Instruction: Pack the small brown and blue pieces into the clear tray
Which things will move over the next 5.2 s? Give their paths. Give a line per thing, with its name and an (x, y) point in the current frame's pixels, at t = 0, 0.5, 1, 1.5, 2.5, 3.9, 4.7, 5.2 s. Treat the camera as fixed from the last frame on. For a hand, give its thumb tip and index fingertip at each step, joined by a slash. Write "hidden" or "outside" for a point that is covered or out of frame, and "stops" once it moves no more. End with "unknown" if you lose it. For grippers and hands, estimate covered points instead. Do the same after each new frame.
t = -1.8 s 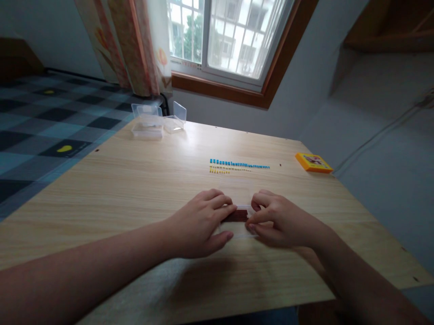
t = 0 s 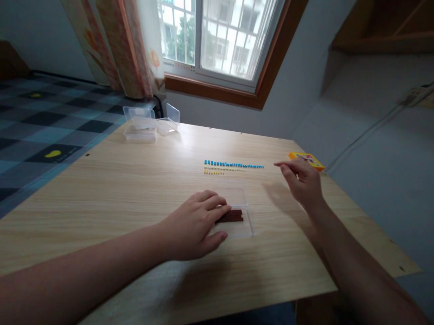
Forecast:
small brown piece: (274, 164) (274, 164) (275, 162) (276, 165) (240, 231) hidden hidden hidden
right hand: (282, 167)/(274, 168) (278, 171)/(278, 160) (270, 163)/(272, 160) (270, 167)/(270, 169) (253, 230)/(245, 236) (253, 221)/(252, 228) stops

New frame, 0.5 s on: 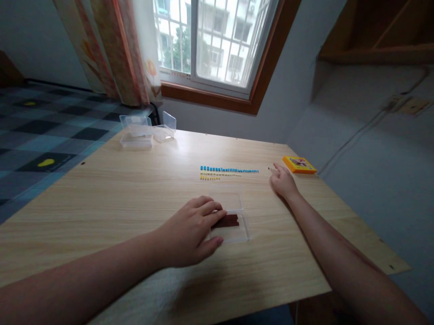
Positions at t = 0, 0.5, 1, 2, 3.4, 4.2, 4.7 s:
small brown piece: (269, 168) (269, 167) (268, 171) (235, 236) hidden hidden hidden
right hand: (274, 175)/(273, 164) (265, 167)/(268, 164) (265, 172)/(265, 174) (249, 234)/(241, 240) (249, 225)/(249, 232) stops

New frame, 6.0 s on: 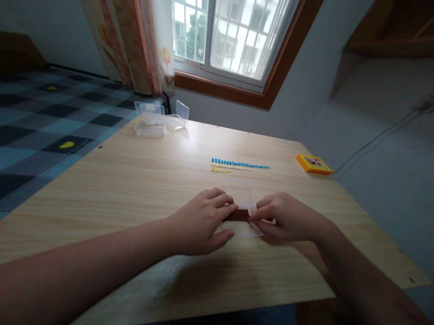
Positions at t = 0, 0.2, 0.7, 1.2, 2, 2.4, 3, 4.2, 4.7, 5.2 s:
right hand: (257, 224)/(263, 234) (259, 222)/(259, 230) (257, 220)/(261, 229) (259, 226)/(263, 235) (259, 219)/(257, 227) (258, 219)/(262, 229) (258, 228)/(249, 235) (259, 227)/(251, 233) (264, 223)/(255, 230) (262, 223)/(257, 233)

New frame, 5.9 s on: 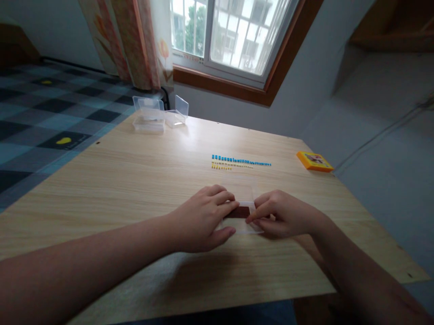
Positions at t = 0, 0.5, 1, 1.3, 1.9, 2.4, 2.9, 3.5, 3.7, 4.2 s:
clear plastic tray with hinged lid: (241, 219) (241, 219) (241, 219) (241, 219) (244, 215) (240, 210) stops
left hand: (235, 231)/(240, 212) (235, 230)/(240, 212) (233, 232)/(241, 209) (233, 228)/(242, 209) (232, 221)/(242, 180) (229, 223)/(236, 209) (228, 225)/(232, 210) (227, 222)/(232, 207) (227, 223)/(233, 206) (227, 223)/(234, 202)
right hand: (260, 224)/(248, 230) (259, 224)/(246, 230) (263, 180)/(255, 162) (257, 181)/(243, 173) (259, 202)/(252, 196) (250, 225)/(246, 218) (245, 225)/(243, 221) (244, 226)/(242, 222) (244, 227)/(242, 223) (243, 227)/(243, 216)

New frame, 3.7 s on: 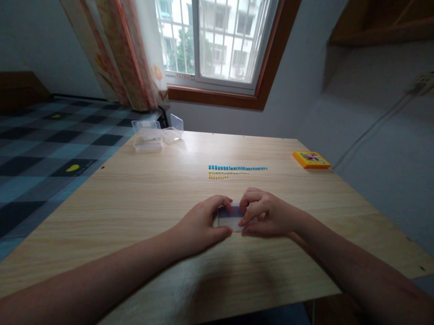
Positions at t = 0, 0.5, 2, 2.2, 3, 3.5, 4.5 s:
clear plastic tray with hinged lid: (236, 218) (236, 218) (308, 171) (327, 153) (315, 154) (316, 154) (325, 154)
left hand: (227, 231)/(232, 214) (227, 231)/(232, 210) (213, 188)/(218, 187) (214, 189)/(218, 187) (211, 190)/(216, 190) stops
right hand: (244, 234)/(242, 230) (243, 235)/(242, 223) (306, 181)/(308, 166) (320, 159)/(327, 150) (315, 152)/(320, 150) (312, 153)/(325, 147) (288, 196)/(289, 183)

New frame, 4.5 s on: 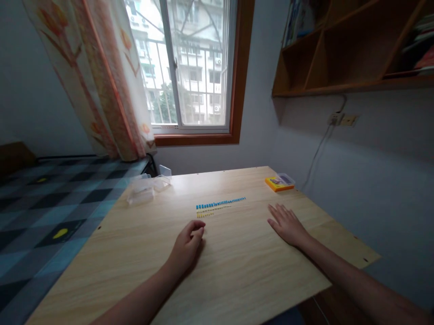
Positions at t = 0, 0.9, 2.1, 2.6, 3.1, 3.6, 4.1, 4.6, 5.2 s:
left hand: (204, 229)/(205, 228) (200, 227)/(198, 222) (171, 222)/(169, 219) (174, 220)/(173, 217) unknown
right hand: (270, 220)/(269, 207) (245, 226)/(247, 209) (247, 229)/(246, 216) (252, 217)/(253, 225) (255, 203)/(248, 206) (268, 205)/(275, 212) stops

